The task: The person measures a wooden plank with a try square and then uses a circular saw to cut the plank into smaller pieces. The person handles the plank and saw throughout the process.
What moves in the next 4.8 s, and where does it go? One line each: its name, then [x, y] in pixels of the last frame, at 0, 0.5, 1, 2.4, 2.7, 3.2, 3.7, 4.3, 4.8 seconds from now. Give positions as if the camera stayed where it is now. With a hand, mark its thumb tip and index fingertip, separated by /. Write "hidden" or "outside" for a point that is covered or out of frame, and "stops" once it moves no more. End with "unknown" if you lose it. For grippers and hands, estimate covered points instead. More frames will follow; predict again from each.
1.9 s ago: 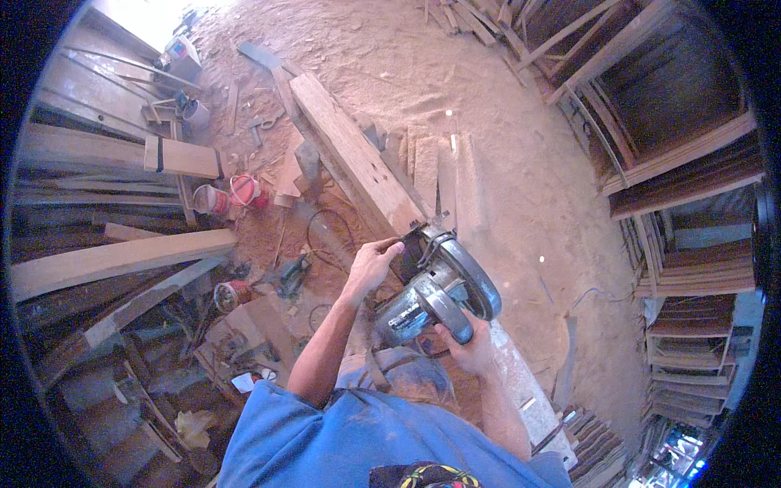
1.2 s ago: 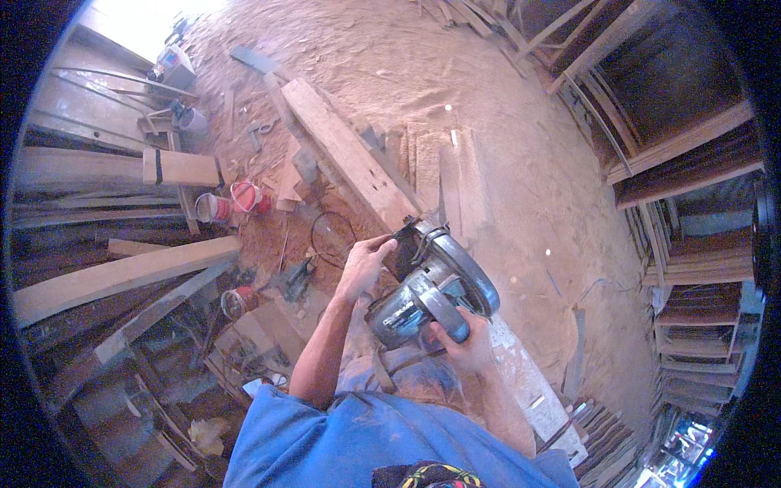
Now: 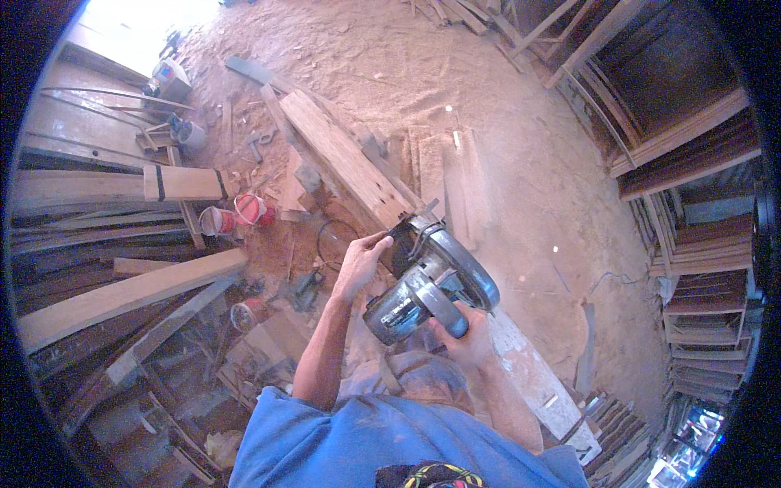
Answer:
circular saw: [431, 279] [430, 278] [430, 278] [417, 273] [411, 273] [406, 267] [399, 265] [397, 260] [417, 267]
left hand: [390, 239]/[387, 233] [387, 237]/[384, 233] [386, 237]/[383, 231] [373, 229]/[374, 226] [369, 227]/[371, 224] [364, 225]/[368, 225] [359, 223]/[364, 227] [357, 216]/[363, 223] [370, 224]/[370, 223]
right hand: [433, 323]/[440, 315] [431, 321]/[441, 315] [432, 318]/[441, 315] [421, 317]/[426, 303] [415, 317]/[420, 300] [410, 314]/[416, 299] [407, 312]/[411, 295] [397, 308]/[403, 291] [406, 310]/[417, 299]

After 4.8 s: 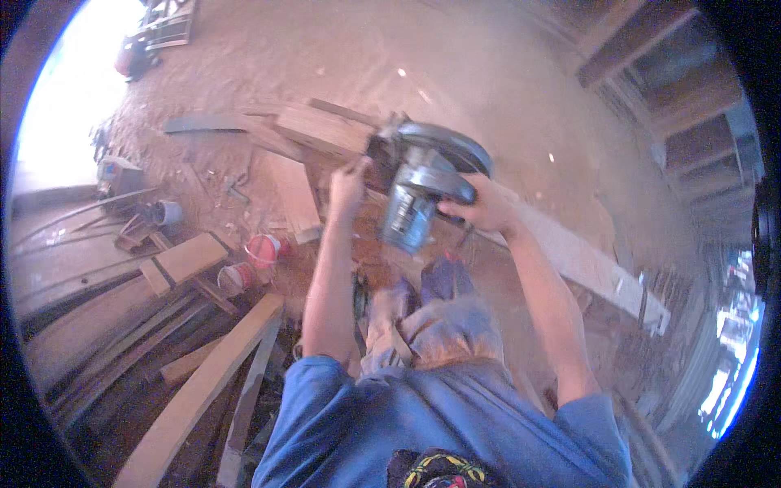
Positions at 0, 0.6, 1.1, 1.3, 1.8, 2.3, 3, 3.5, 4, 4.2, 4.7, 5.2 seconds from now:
circular saw: [427, 173] [428, 173] [422, 177] [423, 179] [423, 181] [419, 179] [415, 183] [415, 182] [411, 180] [408, 182] [405, 178] [402, 179]
left hand: [365, 160]/[364, 162] [371, 161]/[370, 160] [369, 167]/[369, 167] [369, 167]/[368, 165] [368, 169]/[368, 168] [366, 163]/[365, 163] [360, 170]/[362, 168] [357, 170]/[355, 167] [354, 162]/[349, 165] [352, 163]/[345, 167] [348, 164]/[341, 168] [345, 164]/[337, 168]
right hand: [439, 210]/[443, 196] [446, 210]/[450, 194] [444, 210]/[449, 196] [443, 211]/[448, 198] [442, 215]/[446, 204] [441, 210]/[447, 199] [436, 214]/[439, 201] [433, 211]/[437, 196] [433, 214]/[432, 200] stops

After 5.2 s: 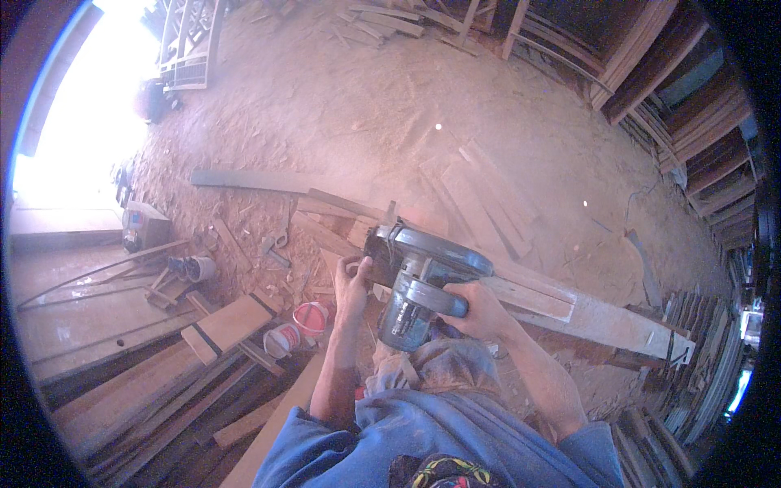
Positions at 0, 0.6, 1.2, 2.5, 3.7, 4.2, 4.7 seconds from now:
circular saw: [422, 277] [421, 279] [418, 278] [408, 276] [578, 311] [655, 374] [640, 387]
short thick wooden plank: [515, 293] [515, 293] [515, 293] [515, 293] [515, 293] [550, 304] [674, 310]
left hand: [367, 259]/[361, 259] [365, 261]/[357, 259] [363, 258]/[355, 256] [351, 255]/[339, 252] [532, 270]/[512, 243] [587, 339]/[606, 305] [683, 333]/[702, 287]
right hand: [445, 316]/[444, 303] [443, 320]/[438, 299] [440, 314]/[439, 299] [430, 315]/[426, 300] [582, 378]/[593, 339] [644, 395]/[652, 392] [638, 401]/[642, 398]

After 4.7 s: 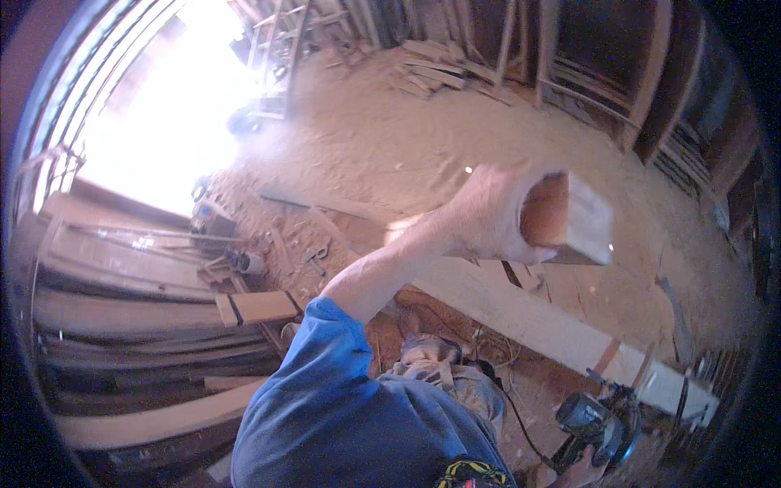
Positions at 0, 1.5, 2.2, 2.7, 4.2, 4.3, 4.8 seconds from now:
circular saw: [600, 423] [614, 406] [613, 399] [596, 392] [539, 364] stops
short thick wooden plank: [519, 220] [435, 273] [429, 266] [392, 260] [392, 248] stops
left hand: [544, 254]/[555, 171] [346, 290]/[342, 260] [412, 273]/[434, 251] [403, 277]/[405, 251] [485, 338]/[484, 334] stops
right hand: [592, 444]/[603, 442] [608, 436]/[621, 431] [616, 431]/[634, 418] [592, 433]/[620, 419] [549, 407]/[555, 395] [549, 409]/[555, 397] [557, 414]/[560, 398]

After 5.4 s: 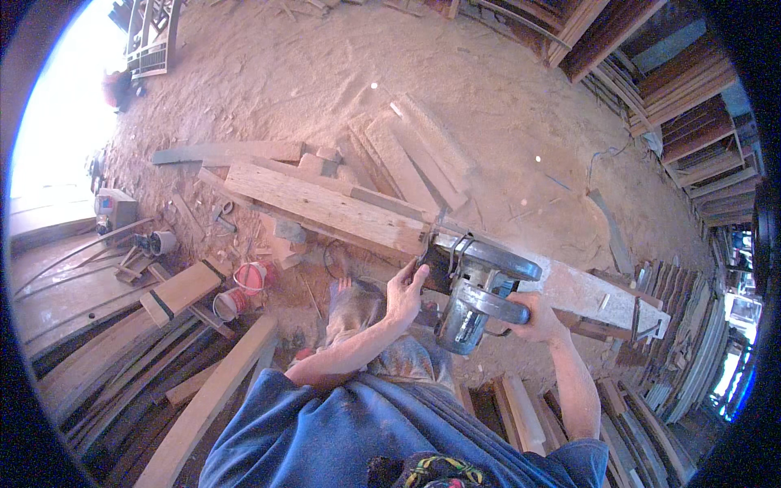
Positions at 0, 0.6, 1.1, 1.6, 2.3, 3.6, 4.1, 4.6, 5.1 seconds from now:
left hand: [425, 266]/[422, 261] [423, 266]/[415, 258] [422, 265]/[402, 264] [424, 263]/[403, 261] [422, 263]/[400, 261] [413, 261]/[394, 261] stops

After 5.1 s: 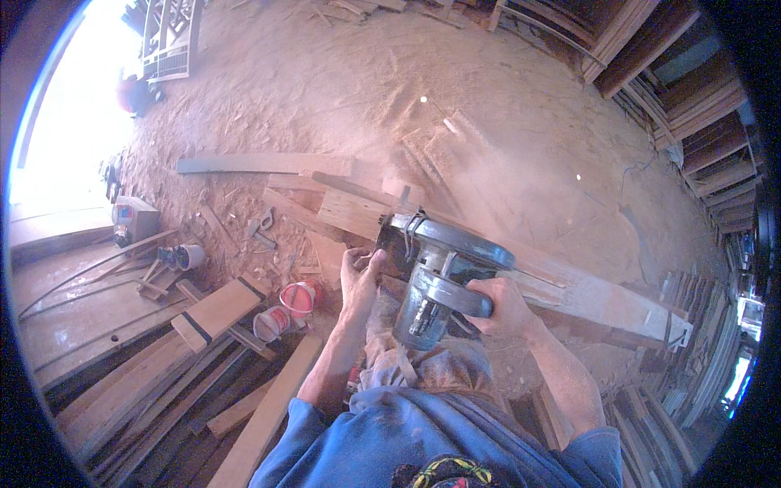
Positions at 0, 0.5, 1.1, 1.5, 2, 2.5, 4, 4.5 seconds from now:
circular saw: [441, 271] [439, 270] [437, 269] [433, 267] [427, 265] [412, 258] [650, 305] [654, 310]
short thick wooden plank: [360, 216] [360, 216] [360, 216] [360, 216] [360, 216] [360, 216] [360, 216] [465, 277]
left hand: [381, 252]/[369, 253] [378, 251]/[366, 252] [376, 249]/[363, 250] [372, 248]/[359, 249] [365, 245]/[356, 247] [347, 238]/[339, 239] [603, 284]/[597, 259] [534, 293]/[527, 278]
right hand: [467, 312]/[469, 301] [463, 315]/[461, 296] [460, 310]/[461, 300] [460, 312]/[457, 295] [455, 314]/[451, 292] [441, 305]/[433, 287] [645, 348]/[655, 324] [656, 334]/[657, 318]

